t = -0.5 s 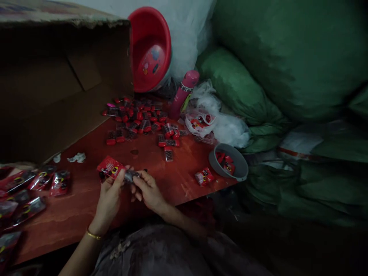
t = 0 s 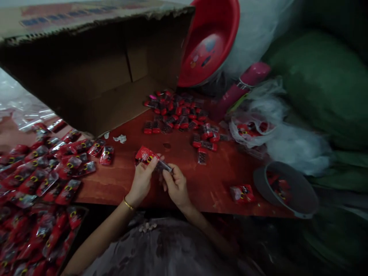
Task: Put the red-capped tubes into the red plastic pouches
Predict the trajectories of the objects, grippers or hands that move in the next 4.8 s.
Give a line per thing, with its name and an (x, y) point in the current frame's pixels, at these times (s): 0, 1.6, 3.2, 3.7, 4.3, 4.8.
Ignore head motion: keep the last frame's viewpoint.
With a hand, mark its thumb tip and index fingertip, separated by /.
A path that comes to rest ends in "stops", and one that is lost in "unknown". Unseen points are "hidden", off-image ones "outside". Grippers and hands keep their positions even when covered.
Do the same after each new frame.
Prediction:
red plastic pouch: hidden hidden (152, 162) (158, 156) (157, 158) (161, 158)
right hand: (165, 170)/(163, 168) (159, 174)/(156, 173) unknown

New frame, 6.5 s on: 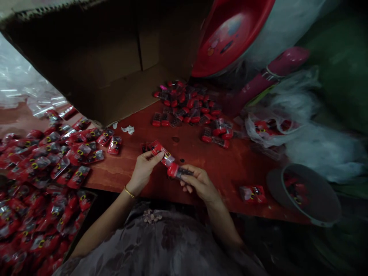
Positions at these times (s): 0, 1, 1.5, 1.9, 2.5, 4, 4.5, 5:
red plastic pouch: (163, 155) (170, 146) (170, 145) (172, 143) (173, 151) (176, 157) (168, 157) (165, 154)
red-capped tube: (179, 171) (179, 164) (179, 162) (179, 160) (179, 159) (207, 155) (204, 159) (192, 165)
left hand: (164, 153)/(163, 151) (172, 159)/(171, 154) (169, 157)/(173, 159) (170, 156)/(175, 160) (174, 142)/(176, 143) (178, 159)/(175, 156) (166, 151)/(166, 153) (161, 150)/(161, 151)
right hand: (180, 175)/(176, 173) (175, 167)/(173, 162) (174, 164)/(173, 160) (176, 162)/(174, 161) (176, 162)/(176, 154) (179, 160)/(176, 165) (211, 157)/(195, 153) (193, 169)/(192, 167)

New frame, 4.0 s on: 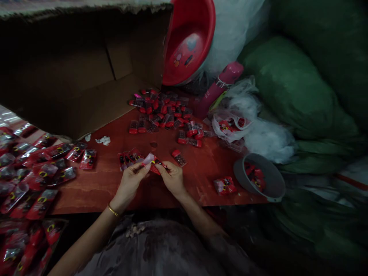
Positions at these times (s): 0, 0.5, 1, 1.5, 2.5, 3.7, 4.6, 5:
red plastic pouch: (152, 163) (144, 165) (140, 162) (140, 163) (135, 163) (143, 165) hidden hidden
red-capped tube: (179, 158) (180, 162) (167, 170) (155, 176) (154, 172) (148, 172) hidden hidden
left hand: (153, 166)/(151, 163) (141, 159)/(142, 162) (136, 159)/(138, 160) (138, 160)/(136, 161) (146, 162)/(146, 164) (148, 170)/(152, 172) (11, 188)/(45, 177) (140, 161)/(138, 153)
right hand: (155, 166)/(154, 171) (187, 159)/(173, 157) (168, 173)/(168, 171) (156, 178)/(156, 178) (153, 176)/(153, 172) (148, 179)/(149, 166) (142, 169)/(141, 163) (146, 168)/(146, 161)

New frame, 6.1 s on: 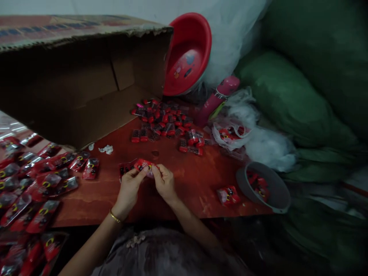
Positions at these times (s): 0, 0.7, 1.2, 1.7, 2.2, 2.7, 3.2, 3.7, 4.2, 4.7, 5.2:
red plastic pouch: (145, 167) (141, 168) (136, 176) (141, 174) (143, 172) (143, 175) (143, 172) (133, 171) (141, 170) (122, 170) hidden
red-capped tube: (183, 146) (169, 164) (172, 166) (160, 185) (163, 179) (162, 187) (160, 182) (153, 179) (155, 178) hidden hidden
left hand: (150, 169)/(149, 167) (139, 165)/(138, 174) (133, 167)/(137, 171) (140, 170)/(143, 175) (142, 172)/(144, 173) (144, 171)/(146, 176) (153, 179)/(153, 179) (146, 171)/(148, 169) (146, 175)/(151, 181) (126, 170)/(130, 175) outside
right hand: (152, 167)/(150, 175) (168, 167)/(167, 155) (169, 172)/(170, 163) (156, 192)/(154, 177) (160, 185)/(161, 173) (159, 193)/(158, 180) (156, 184)/(157, 172) (150, 185)/(152, 175) (149, 180)/(149, 180) (149, 172)/(148, 171) (136, 170)/(136, 149)

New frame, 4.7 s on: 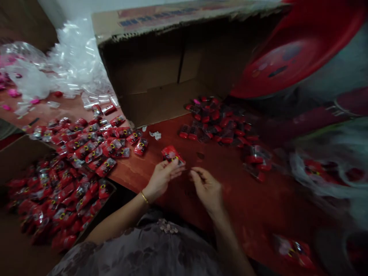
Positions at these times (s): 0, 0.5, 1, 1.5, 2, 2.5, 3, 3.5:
heap of filled red pouches: (95, 143) (95, 143) (97, 147) (47, 185) hidden hidden hidden hidden
bunch of filled red pouches: hidden hidden hidden (98, 133) (101, 127) (78, 143) hidden hidden
left hand: (179, 159)/(178, 165) (47, 134)/(59, 133) (94, 128)/(93, 126) (42, 185)/(39, 187) (52, 128)/(47, 123) (71, 132)/(72, 127) (25, 185)/(28, 178) (65, 137)/(58, 128)
right hand: (197, 171)/(194, 168) (184, 163)/(191, 143) (112, 168)/(116, 138) (59, 211)/(49, 188) (101, 127)/(107, 114) (70, 145)/(74, 131) (37, 156)/(44, 148) (75, 148)/(78, 132)

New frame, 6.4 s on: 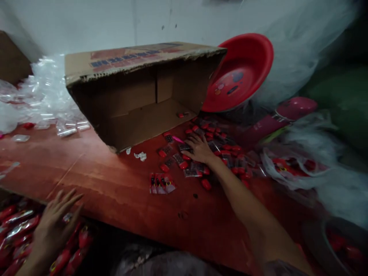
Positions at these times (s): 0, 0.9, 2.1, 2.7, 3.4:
red plastic pouch: (167, 183) (157, 190) (160, 188) (145, 179) (155, 182)
red-capped tube: (167, 164) (167, 164) (167, 164) (166, 165) (175, 202)
pile of red-capped tubes: (210, 152) (202, 164) stops
left hand: (80, 207)/(86, 192) (153, 196)/(153, 182) (157, 195)/(160, 201) (139, 180)/(140, 183) (150, 183)/(150, 186)
right hand: (182, 150)/(184, 141) (159, 195)/(154, 190) (159, 196)/(160, 208) (168, 168)/(163, 159) (175, 210)/(171, 212)

